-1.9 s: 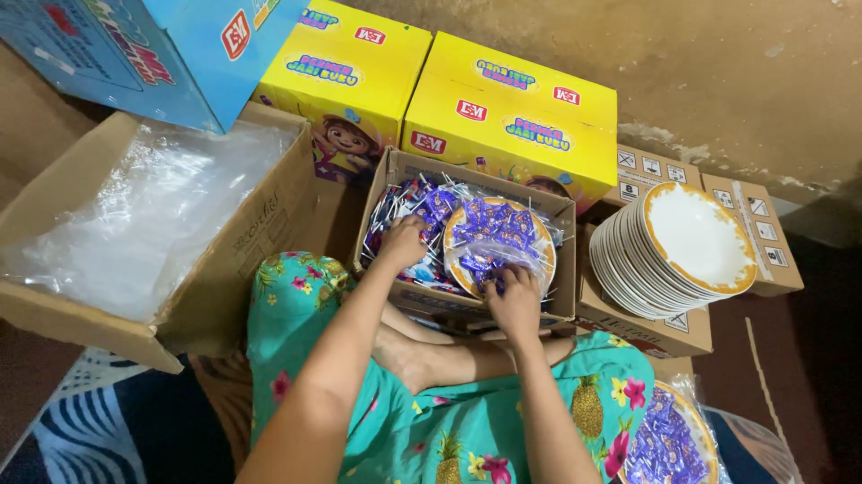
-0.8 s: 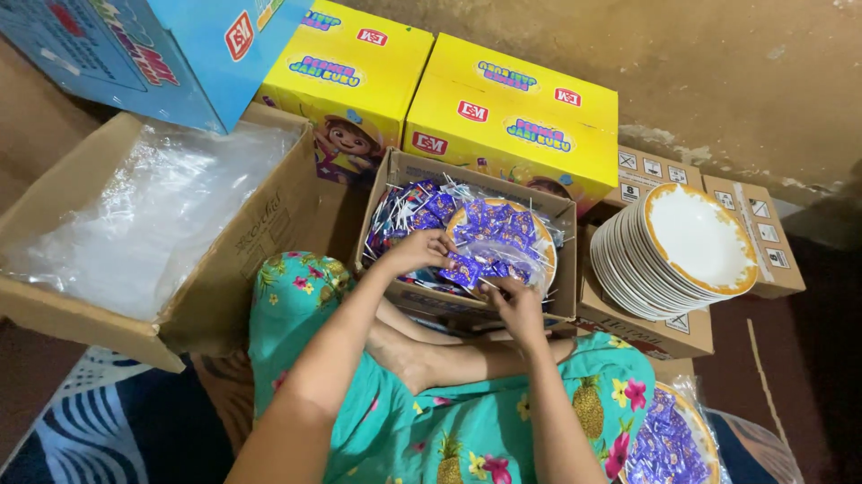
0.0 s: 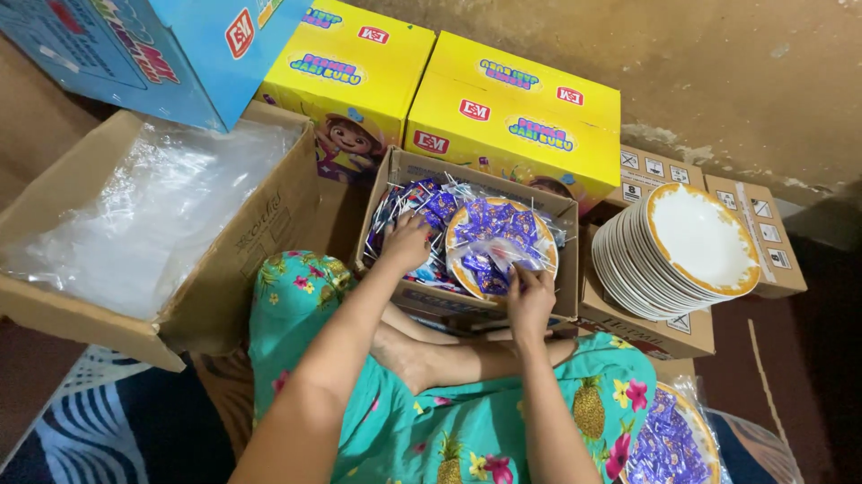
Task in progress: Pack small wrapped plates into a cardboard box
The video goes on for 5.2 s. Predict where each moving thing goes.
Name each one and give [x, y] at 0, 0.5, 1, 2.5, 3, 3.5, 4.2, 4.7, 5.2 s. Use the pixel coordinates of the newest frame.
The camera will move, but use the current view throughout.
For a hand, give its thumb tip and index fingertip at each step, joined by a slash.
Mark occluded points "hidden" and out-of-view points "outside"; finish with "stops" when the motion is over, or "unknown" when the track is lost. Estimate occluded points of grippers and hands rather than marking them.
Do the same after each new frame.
left hand: [429, 242]/[431, 234] [435, 241]/[424, 228] [428, 219]/[427, 211] [419, 223]/[420, 209] [429, 235]/[426, 232] [429, 241]/[425, 226] [428, 242]/[435, 229] [432, 227]/[428, 217] [439, 230]/[433, 219]
right hand: [514, 272]/[516, 266] [508, 277]/[507, 267] [496, 281]/[499, 271] [520, 269]/[522, 273] [513, 279]/[513, 275] [507, 277]/[504, 272] [483, 276]/[490, 257] [488, 279]/[491, 262] [505, 276]/[505, 270]

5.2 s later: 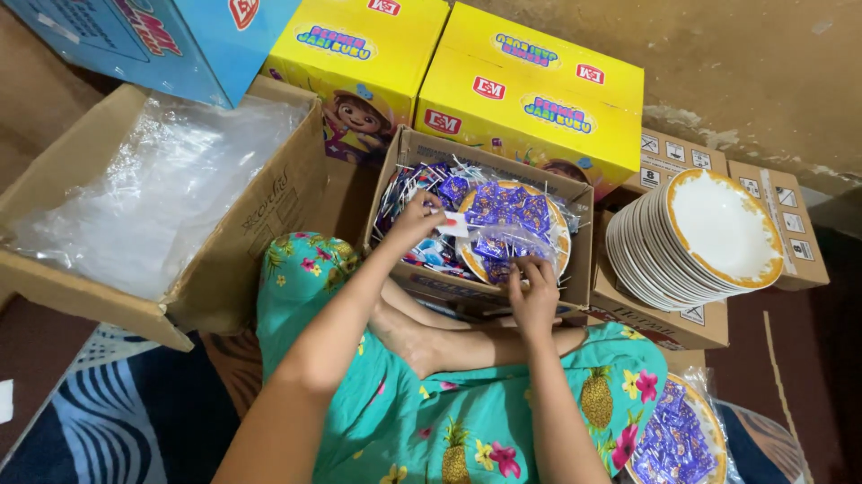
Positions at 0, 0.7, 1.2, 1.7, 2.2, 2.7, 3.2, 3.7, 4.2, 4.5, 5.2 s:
red lollipop in purple wrapper: [453, 223] [471, 264] hidden hidden hidden hidden hidden hidden hidden hidden hidden
red lollipop in purple wrapper: hidden hidden hidden hidden [440, 163] [483, 257] hidden hidden hidden hidden hidden
left hand: [445, 217]/[439, 205] [462, 251]/[468, 249] [421, 202]/[420, 203] [436, 224]/[443, 208] [436, 201]/[436, 175] [470, 253]/[483, 232] [469, 244]/[481, 233] [423, 194]/[418, 160] [434, 206]/[437, 199] [437, 213]/[441, 207] [445, 204]/[445, 192]
right hand: [514, 265]/[514, 259] [495, 276]/[492, 270] [525, 272]/[516, 263] [516, 268]/[514, 249] [501, 270]/[511, 251] [494, 276]/[507, 257] [503, 263]/[507, 260] [504, 263]/[505, 254] [487, 270]/[493, 248] [499, 265]/[497, 252] [500, 262]/[499, 253]

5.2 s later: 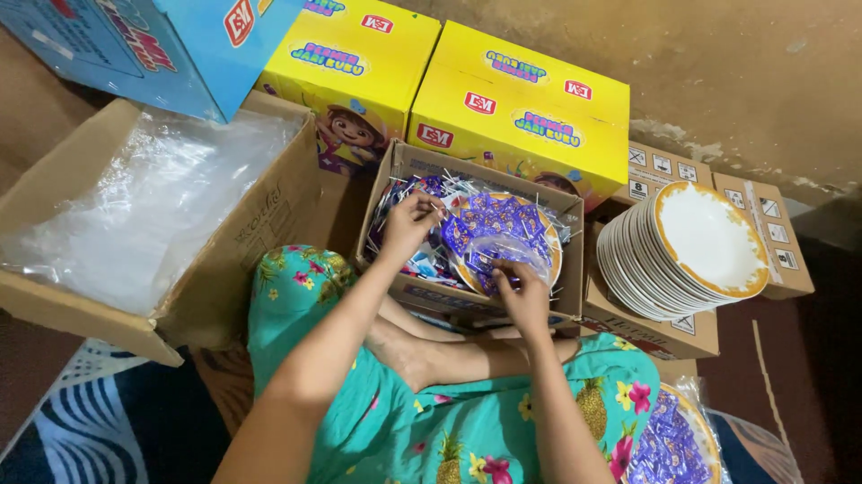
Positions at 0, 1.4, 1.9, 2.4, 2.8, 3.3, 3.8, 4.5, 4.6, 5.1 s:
red lollipop in purple wrapper: hidden [460, 258] [487, 267] hidden hidden hidden hidden hidden hidden hidden
red lollipop in purple wrapper: hidden hidden hidden hidden hidden hidden hidden [427, 223] [427, 221] [468, 240]
left hand: [442, 214]/[441, 202] [440, 231]/[433, 228] [460, 270]/[457, 257] [452, 257]/[449, 249] [452, 258]/[452, 249] [438, 236]/[440, 225] [443, 225]/[444, 219] [422, 239]/[422, 228] [429, 244]/[428, 237] [460, 255]/[453, 250]
right hand: [496, 271]/[495, 263] [507, 278]/[514, 259] [494, 284]/[504, 261] [518, 281]/[518, 271] [496, 282]/[499, 261] [503, 278]/[505, 263] [493, 286]/[497, 274] [494, 287]/[496, 278] [495, 287]/[496, 278] [498, 288]/[505, 271]

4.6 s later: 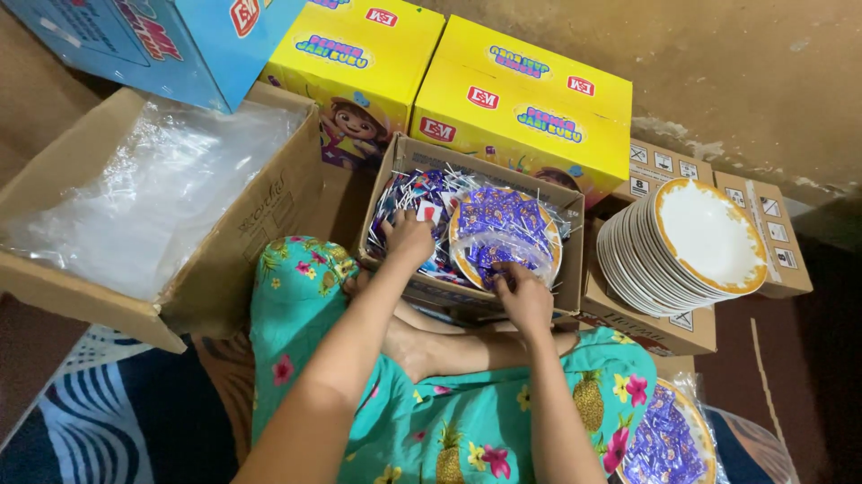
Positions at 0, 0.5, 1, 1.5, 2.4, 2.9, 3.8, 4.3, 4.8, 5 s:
red lollipop in purple wrapper: [428, 214] [469, 231] [476, 273] hidden hidden hidden hidden hidden hidden hidden
red lollipop in purple wrapper: hidden hidden hidden hidden hidden hidden [446, 251] [480, 277] hidden hidden
left hand: [430, 236]/[430, 229] [461, 246]/[454, 242] [459, 272]/[470, 269] [419, 209]/[421, 209] [432, 247]/[443, 239] [436, 227]/[441, 211] [444, 244]/[443, 226] [455, 284]/[470, 274] [434, 236]/[441, 226] [426, 233]/[432, 224]
right hand: [495, 279]/[496, 269] [498, 279]/[505, 263] [491, 279]/[496, 273] [513, 270]/[519, 283] [494, 271]/[503, 259] [495, 271]/[504, 258] [491, 279]/[497, 262] [489, 288]/[484, 268] [507, 274]/[516, 272] [507, 274]/[513, 270]

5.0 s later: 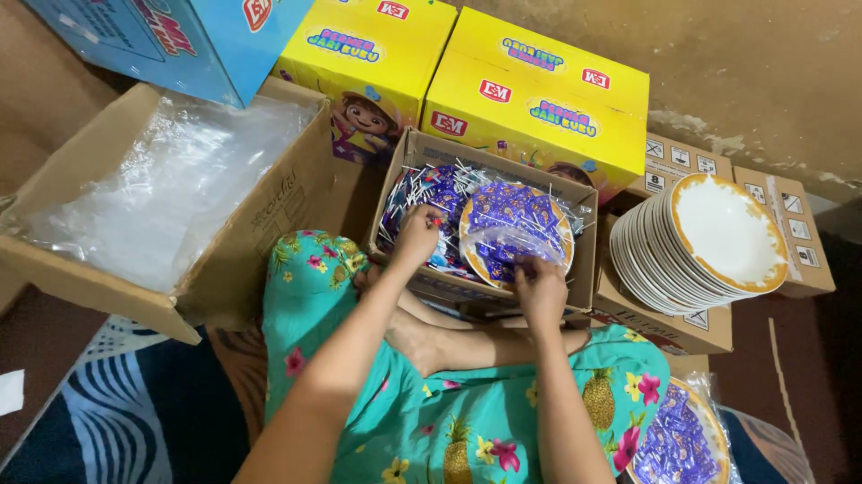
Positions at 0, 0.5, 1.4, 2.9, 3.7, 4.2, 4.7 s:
orange-rimmed plate of purple lollipops in a clear bag: [516, 237] [516, 237] [516, 237] [516, 237] [519, 239] [501, 221] [498, 224]
left hand: [436, 227]/[442, 218] [450, 236]/[453, 221] [446, 229]/[447, 224] [450, 232]/[457, 229] [467, 256]/[462, 252] [445, 214]/[440, 211] [451, 250]/[448, 233]
right hand: [517, 270]/[524, 265] [511, 270]/[517, 255] [509, 270]/[516, 253] [497, 276]/[504, 264] [553, 289]/[557, 272] [540, 254]/[540, 254] [533, 254]/[540, 251]

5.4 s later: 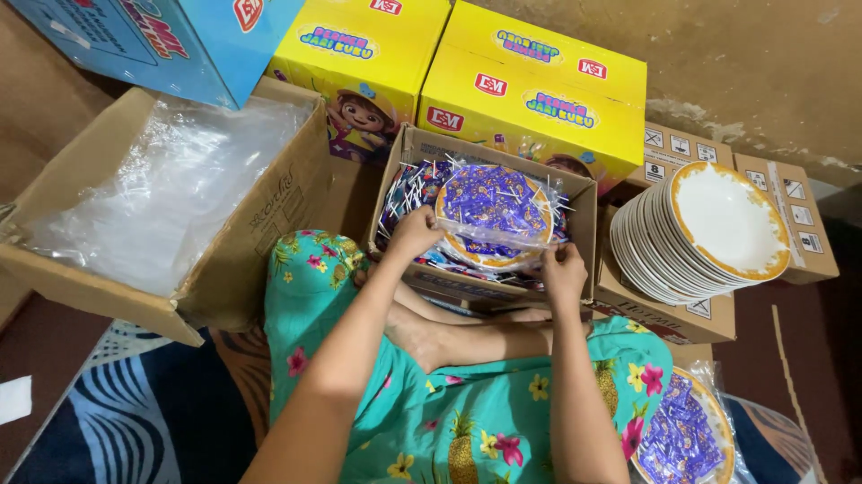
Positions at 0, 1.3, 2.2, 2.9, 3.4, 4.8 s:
orange-rimmed plate of purple lollipops in a clear bag: [493, 216] [492, 218] [492, 217] [490, 215] [492, 216] [424, 169]
left hand: [442, 234]/[434, 229] [438, 229]/[431, 227] [432, 231]/[428, 225] [437, 232]/[431, 220] [447, 239]/[446, 233] [378, 189]/[359, 190]
right hand: [549, 247]/[552, 249] [542, 258]/[552, 246] [541, 257]/[543, 262] [530, 257]/[536, 255] [553, 256]/[559, 256] [584, 268]/[600, 255]

